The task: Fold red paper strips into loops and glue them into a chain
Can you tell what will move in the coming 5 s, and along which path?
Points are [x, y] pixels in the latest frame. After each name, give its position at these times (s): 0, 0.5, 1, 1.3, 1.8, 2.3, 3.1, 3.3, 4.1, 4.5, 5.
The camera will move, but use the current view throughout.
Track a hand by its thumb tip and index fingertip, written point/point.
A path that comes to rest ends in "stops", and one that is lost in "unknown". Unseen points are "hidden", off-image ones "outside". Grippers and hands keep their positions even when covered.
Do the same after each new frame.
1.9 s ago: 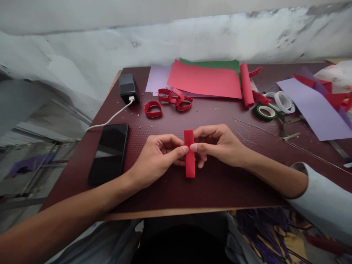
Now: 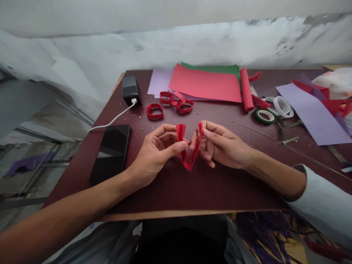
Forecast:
folded red paper strip: [189, 150] [189, 149] [189, 150] [191, 151] [191, 145] [187, 137] [191, 141] [191, 142] [192, 138] [192, 136] [175, 129]
left hand: [191, 144]/[182, 135] [192, 152]/[189, 143] [194, 149]/[194, 148] [193, 150]/[190, 156] [194, 145]/[189, 152] [184, 132]/[179, 142] [188, 139]/[184, 143] [188, 140]/[184, 144] [193, 145]/[191, 149] [193, 143]/[188, 147] [178, 127]/[173, 134]
right hand: [201, 130]/[204, 137] [194, 141]/[200, 146] [193, 154]/[198, 145] [196, 146]/[193, 141] [196, 143]/[199, 138] [190, 154]/[187, 151] [198, 146]/[203, 149] [197, 154]/[199, 151] [197, 142]/[195, 145] [196, 136]/[202, 125] [191, 135]/[185, 128]

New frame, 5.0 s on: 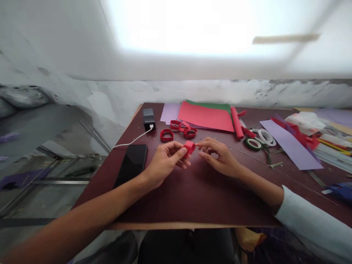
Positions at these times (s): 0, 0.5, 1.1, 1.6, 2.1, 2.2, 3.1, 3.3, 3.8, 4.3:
folded red paper strip: [189, 148] [155, 126] [183, 150] [192, 144] [191, 146] [193, 147] [194, 146] [195, 146] [191, 152] [189, 154]
red paper loop: [167, 136] [167, 139] [192, 139] [183, 156] [186, 155] [186, 155] [185, 161] [186, 159] [194, 163] [195, 170]
left hand: [192, 147]/[187, 152] [161, 127]/[156, 125] [184, 151]/[180, 138] [193, 155]/[185, 148] [192, 154]/[187, 145] [191, 154]/[188, 146] [193, 154]/[188, 154] [192, 156]/[190, 156] [192, 153]/[188, 146] [192, 151]/[185, 148]
right hand: [198, 154]/[194, 148] [169, 141]/[169, 142] [200, 137]/[202, 140] [192, 152]/[192, 154] [195, 141]/[196, 132] [194, 144]/[196, 137] [198, 143]/[202, 145] [198, 145]/[202, 147] [195, 153]/[197, 153] [197, 154]/[194, 153]

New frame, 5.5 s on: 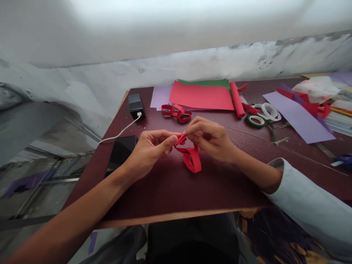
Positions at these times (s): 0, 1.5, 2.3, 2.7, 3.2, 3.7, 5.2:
folded red paper strip: [183, 143] [183, 139] [185, 138] [178, 128] [178, 131] [182, 136] [167, 133]
red paper loop: [193, 161] [196, 136] [194, 151] [183, 140] [193, 134] [200, 136] [179, 145]
left hand: [183, 139]/[184, 138] [188, 145]/[183, 141] [187, 146]/[181, 144] [176, 138]/[173, 133] [176, 139]/[173, 135] [175, 140]/[174, 136] [169, 128]/[165, 125]
right hand: [188, 136]/[185, 139] [188, 139]/[181, 130] [191, 130]/[182, 127] [187, 151]/[179, 116] [195, 147]/[185, 131] [200, 144]/[196, 140] [159, 127]/[165, 122]

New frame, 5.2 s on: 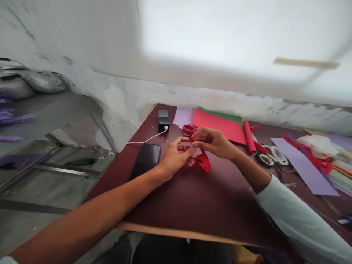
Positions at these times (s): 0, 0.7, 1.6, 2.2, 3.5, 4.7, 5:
folded red paper strip: [195, 150] [194, 150] [200, 163] [205, 165] [202, 160] [200, 163] [208, 158]
red paper loop: [204, 163] [193, 164] [193, 178] [194, 173] [202, 175] [210, 179] [209, 174]
red paper chain: [190, 131] [189, 131] [202, 155] [205, 154] [206, 157] [208, 168] [211, 166]
left hand: [198, 146]/[193, 142] [193, 142]/[188, 146] [211, 158]/[203, 160] [210, 157]/[203, 160] [211, 154]/[203, 158] [207, 144]/[199, 149] [211, 149]/[197, 149]
right hand: [193, 144]/[194, 141] [188, 135]/[188, 132] [216, 160]/[209, 162] [207, 156]/[208, 158] [207, 154]/[206, 158] [214, 155]/[217, 157] [216, 149]/[221, 152]

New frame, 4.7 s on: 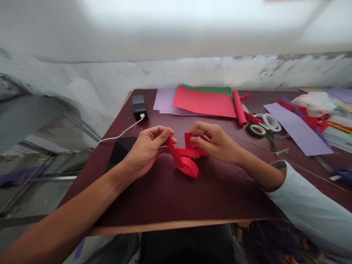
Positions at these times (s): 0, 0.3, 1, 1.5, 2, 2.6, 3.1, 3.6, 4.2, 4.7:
folded red paper strip: [176, 152] [184, 144] [179, 141] [180, 142] [184, 144] [187, 145] [185, 151] [185, 152] [182, 149] [182, 152]
red paper loop: [188, 168] [187, 162] [183, 164] [181, 162] [183, 158] [176, 158] [168, 165] [170, 165] [172, 162] [173, 162]
red paper chain: [195, 152] [198, 149] [195, 153] [195, 153] [197, 148] [202, 144] [204, 150] [199, 154] [199, 154] [194, 157]
left hand: [177, 129]/[174, 135] [183, 133]/[171, 136] [181, 134]/[179, 136] [183, 136]/[182, 138] [189, 145]/[183, 150] [186, 140]/[180, 149] [185, 149]/[178, 156] [188, 149]/[182, 156] [190, 155]/[188, 152] [186, 151]/[188, 133]
right hand: [192, 138]/[196, 141] [194, 131]/[199, 134] [187, 144]/[191, 141] [188, 145]/[188, 144] [186, 153]/[185, 132] [198, 152]/[184, 137] [202, 163]/[189, 145] [188, 155]/[183, 151] [189, 152]/[186, 149] [187, 152]/[183, 149]

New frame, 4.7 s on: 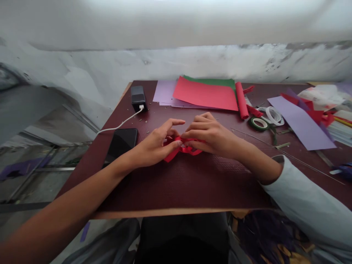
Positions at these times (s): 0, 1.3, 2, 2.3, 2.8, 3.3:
folded red paper strip: [180, 143] [186, 135] [186, 136] [185, 135] [186, 134] [187, 136]
red paper loop: [171, 153] [173, 147] [179, 155] [179, 155] [180, 152] [180, 155]
red paper chain: [193, 149] [205, 147] [202, 149] stops
left hand: [184, 142]/[187, 125] [183, 135]/[188, 132] [185, 136]/[187, 133] [184, 136]/[187, 127] [185, 134]/[184, 134] [190, 141]/[183, 135]
right hand: [185, 144]/[181, 141] [189, 141]/[193, 136] [189, 143]/[191, 139] [188, 141]/[190, 138] [192, 138]/[194, 134] [191, 135]/[191, 129]

